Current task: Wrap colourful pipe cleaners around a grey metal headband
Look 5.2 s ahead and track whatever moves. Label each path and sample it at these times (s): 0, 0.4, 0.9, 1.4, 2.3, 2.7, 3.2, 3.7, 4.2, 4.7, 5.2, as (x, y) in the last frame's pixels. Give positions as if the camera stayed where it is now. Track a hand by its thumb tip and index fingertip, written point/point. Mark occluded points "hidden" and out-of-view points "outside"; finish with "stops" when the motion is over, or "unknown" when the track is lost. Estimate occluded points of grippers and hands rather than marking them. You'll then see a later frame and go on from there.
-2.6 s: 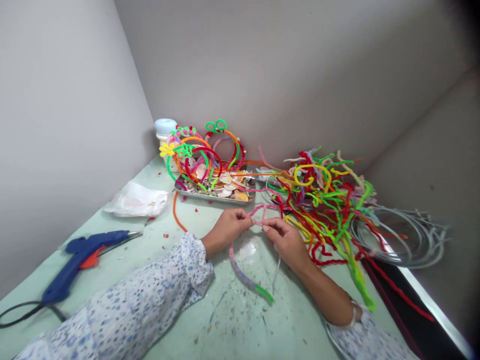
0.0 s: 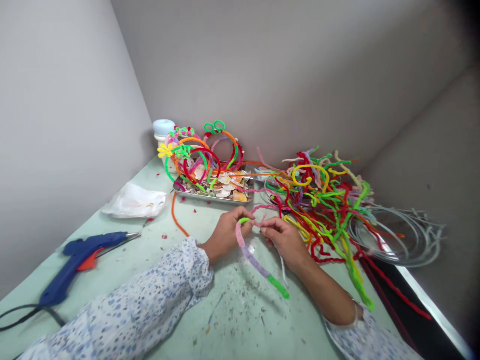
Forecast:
left hand: (255, 224)/(254, 222) (251, 217)/(251, 219) (255, 221)/(254, 225) (258, 222)/(255, 227) (261, 224)/(260, 230) (263, 224)/(262, 232) (261, 222)/(260, 224) (261, 223)/(261, 226) (260, 222)/(263, 226) (258, 219)/(256, 221) (257, 222)/(257, 223)
right hand: (262, 229)/(261, 228) (261, 226)/(260, 222) (261, 226)/(259, 224) (263, 223)/(263, 226) (268, 225)/(269, 230) (270, 225)/(270, 228) (273, 221)/(272, 224) (274, 221)/(273, 222) (276, 218)/(273, 221) (280, 214)/(271, 217) (267, 220)/(265, 222)

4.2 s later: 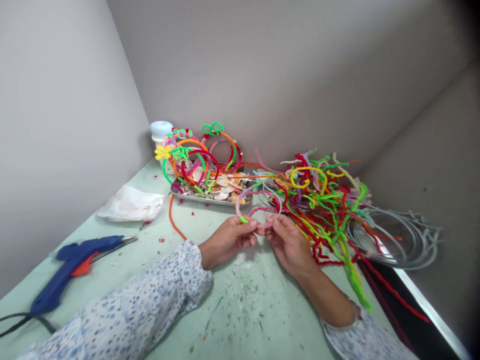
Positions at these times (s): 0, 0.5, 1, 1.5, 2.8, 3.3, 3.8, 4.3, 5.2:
left hand: (258, 223)/(261, 227) (256, 220)/(254, 222) (255, 223)/(256, 224) (253, 220)/(254, 221) (255, 217)/(254, 220) (260, 222)/(257, 229) (260, 224)/(258, 229) (261, 226)/(260, 227) (259, 224)/(259, 225)
right hand: (274, 219)/(271, 223) (278, 215)/(269, 218) (265, 221)/(263, 224) (263, 226)/(260, 224) (275, 219)/(270, 219) (274, 219)/(268, 221) (272, 219)/(268, 222) stops

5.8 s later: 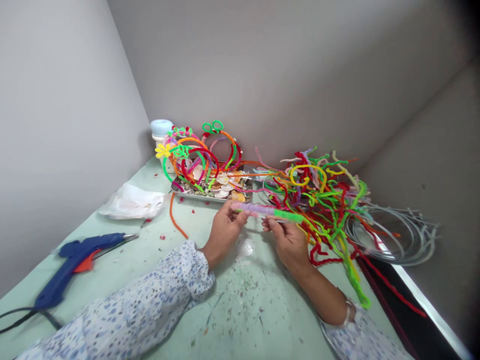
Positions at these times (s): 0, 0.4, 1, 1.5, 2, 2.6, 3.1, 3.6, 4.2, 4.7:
left hand: (250, 211)/(247, 209) (251, 214)/(250, 216) (252, 217)/(251, 224) (251, 218)/(248, 228) stops
right hand: (271, 221)/(267, 219) (265, 223)/(263, 218) (262, 225)/(260, 221) stops

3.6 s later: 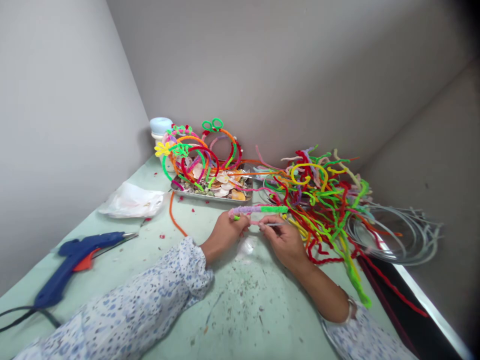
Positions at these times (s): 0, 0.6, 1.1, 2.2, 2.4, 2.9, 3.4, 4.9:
left hand: (248, 218)/(247, 228) (247, 217)/(247, 227) (249, 216)/(246, 226) (253, 219)/(252, 226) (252, 218)/(250, 227) (252, 216)/(249, 226) (251, 215)/(247, 226) (248, 209)/(246, 215)
right hand: (263, 225)/(260, 225) (263, 225)/(259, 224) (262, 225)/(260, 222) (264, 222)/(261, 226) (263, 223)/(261, 227) (263, 225)/(260, 223) (263, 224)/(260, 222) (274, 215)/(263, 222)

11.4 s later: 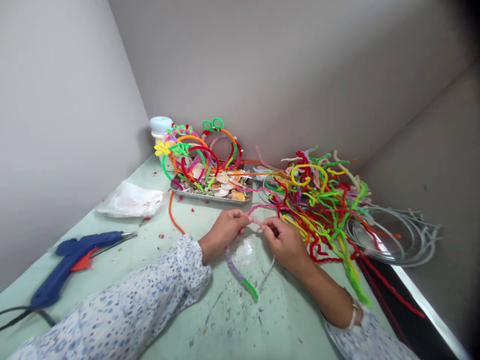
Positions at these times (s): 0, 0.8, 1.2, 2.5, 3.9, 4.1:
right hand: (264, 226)/(262, 229) (261, 224)/(262, 217) (265, 223)/(263, 220) stops

